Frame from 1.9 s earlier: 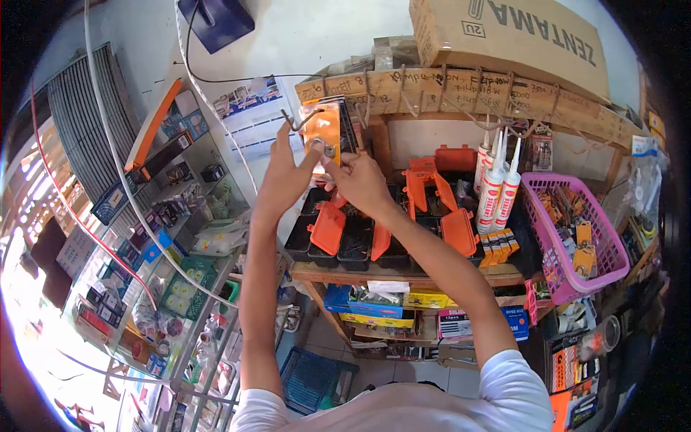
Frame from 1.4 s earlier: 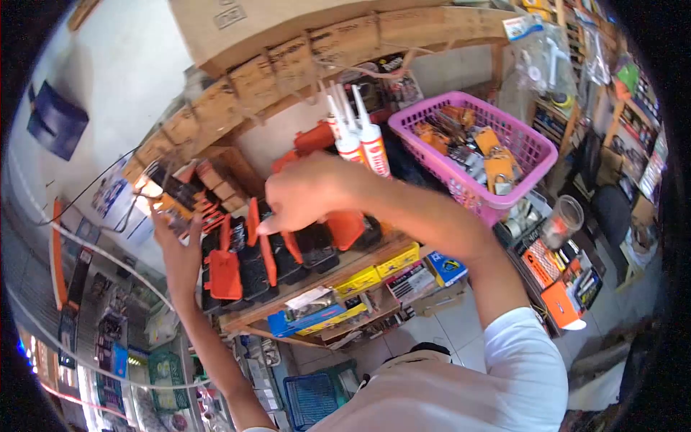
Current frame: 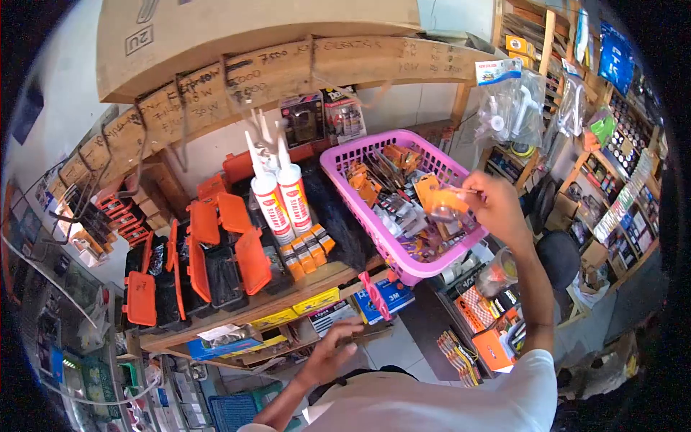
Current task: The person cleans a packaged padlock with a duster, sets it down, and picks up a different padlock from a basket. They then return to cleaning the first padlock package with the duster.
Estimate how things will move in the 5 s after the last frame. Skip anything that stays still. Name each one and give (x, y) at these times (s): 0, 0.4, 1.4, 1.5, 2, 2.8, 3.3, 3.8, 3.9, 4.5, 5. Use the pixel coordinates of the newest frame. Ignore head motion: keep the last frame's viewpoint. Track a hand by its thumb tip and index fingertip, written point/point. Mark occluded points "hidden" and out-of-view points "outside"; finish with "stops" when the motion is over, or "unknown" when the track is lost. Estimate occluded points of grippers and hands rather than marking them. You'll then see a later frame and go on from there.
black feather duster with pink handle: (345, 235) (345, 235) (346, 260) (340, 280) (309, 340) (214, 401) (221, 402) (223, 396) (227, 400) (228, 387) (222, 394)
padlock in orange package: (444, 203) (393, 339) (276, 383) (265, 386) (206, 400) (193, 421) (195, 420) (197, 420) (202, 421) (191, 412) (173, 404)
left hand: (355, 349)/(360, 330) (377, 371)/(385, 337) (270, 401)/(272, 385) (255, 403)/(258, 387) (196, 415)/(202, 397) (166, 416)/(171, 404) (168, 413)/(175, 402) (171, 417)/(178, 404) (167, 412)/(175, 403) (167, 415)/(170, 404) (158, 413)/(160, 400)
right hand: (461, 200)/(470, 194) (414, 320)/(421, 310) (364, 307)/(351, 307) (354, 330)/(343, 327) (327, 423)/(312, 427) (279, 414)/(271, 409) (284, 409)/(277, 403) (285, 407)/(279, 405) (290, 407)/(281, 404) (296, 410)/(289, 405) (291, 414)/(285, 409)

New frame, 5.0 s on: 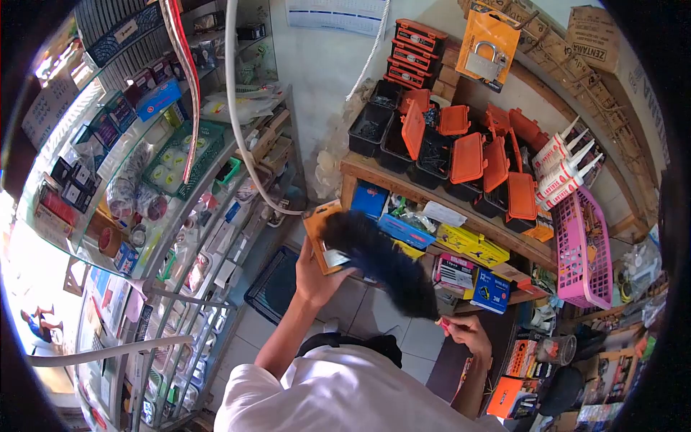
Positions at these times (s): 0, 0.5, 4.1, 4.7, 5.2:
black feather duster with pink handle: (380, 265) (367, 287) (372, 263) (392, 306) (588, 240)
padlock in orange package: (325, 238) (318, 227) (332, 259) (341, 248) (365, 252)
left hand: (315, 237)/(339, 225) (299, 235)/(327, 222) (311, 251)/(337, 242) (314, 245)/(339, 233) (337, 241)/(365, 232)
right hand: (450, 325)/(443, 317) (447, 329)/(441, 320) (436, 320)/(432, 308) (468, 341)/(463, 331) (562, 313)/(561, 302)

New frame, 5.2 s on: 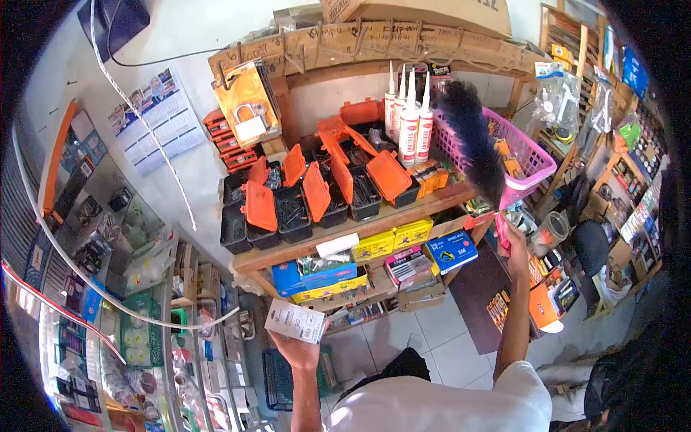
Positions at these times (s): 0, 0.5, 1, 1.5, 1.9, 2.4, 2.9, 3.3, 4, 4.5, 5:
black feather duster with pink handle: (475, 149) (458, 176) stops
padlock in orange package: (296, 322) (286, 324) (316, 315) (273, 204) (235, 109) (238, 130) (247, 105) (242, 107) stops
left hand: (269, 329)/(285, 308) (261, 332)/(274, 309) (290, 313)/(313, 296) (274, 246)/(228, 204) (216, 156)/(194, 117) (231, 161)/(218, 134) (273, 145)/(243, 119) (274, 137)/(242, 113) (508, 211)/(507, 186) (510, 213)/(512, 193) (510, 212)/(511, 194)
right hand: (506, 224)/(499, 215) (475, 204)/(478, 195) (384, 290)/(374, 260) (280, 249)/(269, 214) (240, 132)/(230, 119) (246, 147)/(235, 144) (257, 127)/(253, 132) (328, 170)/(310, 161) (522, 157)/(516, 151) (507, 150)/(501, 140) (511, 131)/(512, 125)

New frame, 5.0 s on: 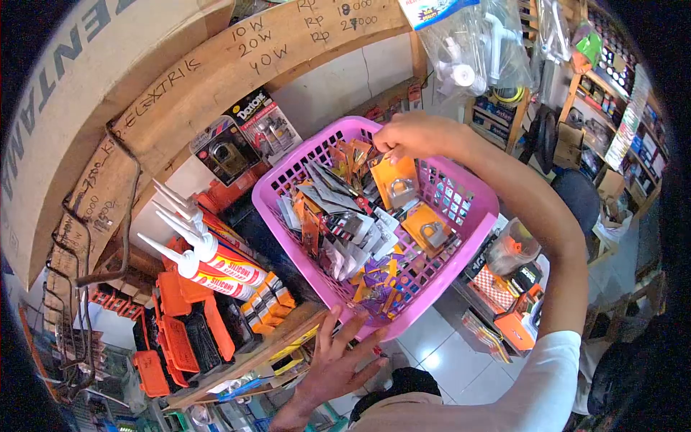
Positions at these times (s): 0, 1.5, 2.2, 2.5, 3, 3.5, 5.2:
black feather duster with pink handle: (283, 259) (283, 259) (301, 299) (305, 330) (263, 425) (260, 424) (313, 398)
padlock in orange package: (396, 181) (321, 383) (298, 417) (282, 425) (250, 431) (220, 404) (289, 423)
left hand: (384, 361)/(384, 332) (302, 385)/(316, 384) (284, 420)/(303, 409) (257, 423)/(280, 415) (224, 430)/(235, 419) (207, 421)/(214, 403) (273, 426)/(278, 413)
right hand: (393, 163)/(393, 150) (398, 327)/(382, 327) (345, 352)/(328, 351) (341, 406)/(339, 395) outside outside (381, 413)/(395, 411)

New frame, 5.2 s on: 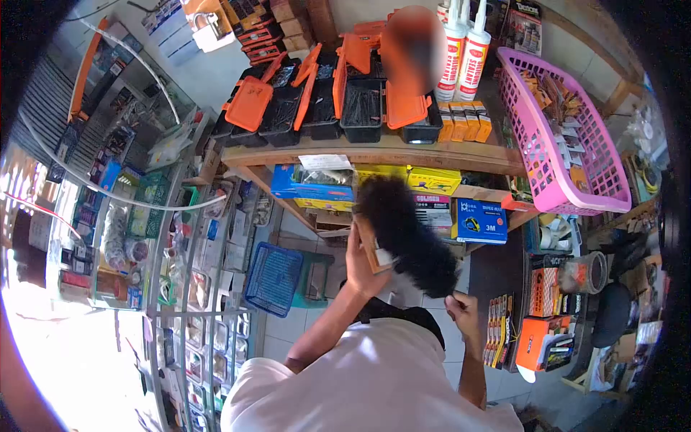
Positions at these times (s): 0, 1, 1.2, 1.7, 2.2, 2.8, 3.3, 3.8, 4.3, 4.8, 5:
black feather duster with pink handle: (408, 238) (394, 274) (394, 265) (368, 243) (373, 229) (394, 226) (394, 239) (400, 240) (393, 267) (431, 233) (415, 235)
padlock in orange package: (373, 244) (363, 225) (343, 222) (293, 213) (300, 210) (342, 220) (371, 267) (364, 256) (364, 215) (346, 241) (340, 238)
left hand: (363, 232)/(385, 220) (356, 249)/(370, 228) (330, 233)/(356, 214) (268, 217)/(292, 192) (278, 208)/(307, 186) (317, 209)/(345, 192) (357, 225)/(389, 232) (347, 230)/(375, 222) (334, 220)/(364, 212) (333, 227)/(362, 217) (332, 230)/(349, 221)
right hand: (445, 302)/(454, 310) (447, 311)/(453, 321) (431, 314)/(433, 322) (411, 304)/(405, 293) (417, 293)/(417, 297) (439, 289)/(442, 295) (451, 292)/(452, 298) (451, 291)/(457, 302) (458, 298)/(468, 311) (461, 297)/(466, 312) (452, 299)/(457, 312)

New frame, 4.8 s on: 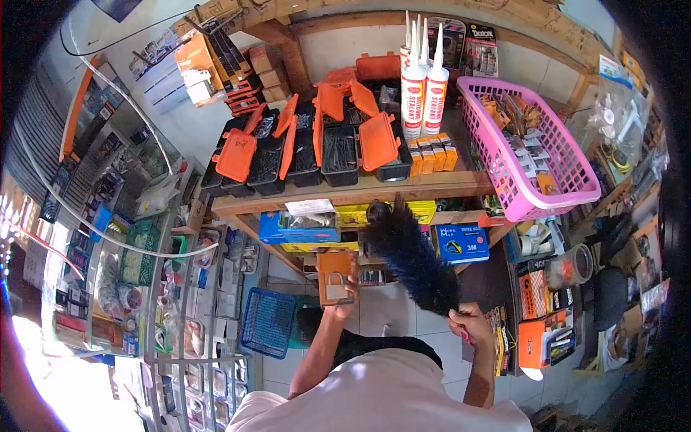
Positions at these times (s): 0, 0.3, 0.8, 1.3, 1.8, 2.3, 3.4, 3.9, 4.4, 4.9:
black feather duster with pink handle: (413, 259) (399, 263) (355, 317) (355, 302) (367, 268) (396, 240) (469, 147) (465, 171) stops
padlock in orange package: (336, 278) (330, 275) (317, 263) (317, 257) (328, 273) (344, 264) (313, 273) (277, 268) (134, 109) (141, 87)
left hand: (323, 266)/(348, 254) (322, 269)/(337, 259) (299, 263)/(314, 247) (289, 264)/(312, 244) (303, 264)/(325, 249) (316, 255)/(337, 240) (284, 260)/(316, 250) (255, 258)/(275, 243) (154, 107)/(111, 99) (152, 69)/(136, 56)
right hand: (450, 312)/(458, 325) (442, 315)/(449, 327) (423, 338)/(425, 344) (417, 328)/(410, 315) (414, 319)/(412, 315) (432, 304)/(431, 307) (474, 189)/(476, 171) (336, 286)/(324, 247) (146, 154)/(142, 140) (136, 107)/(135, 113)

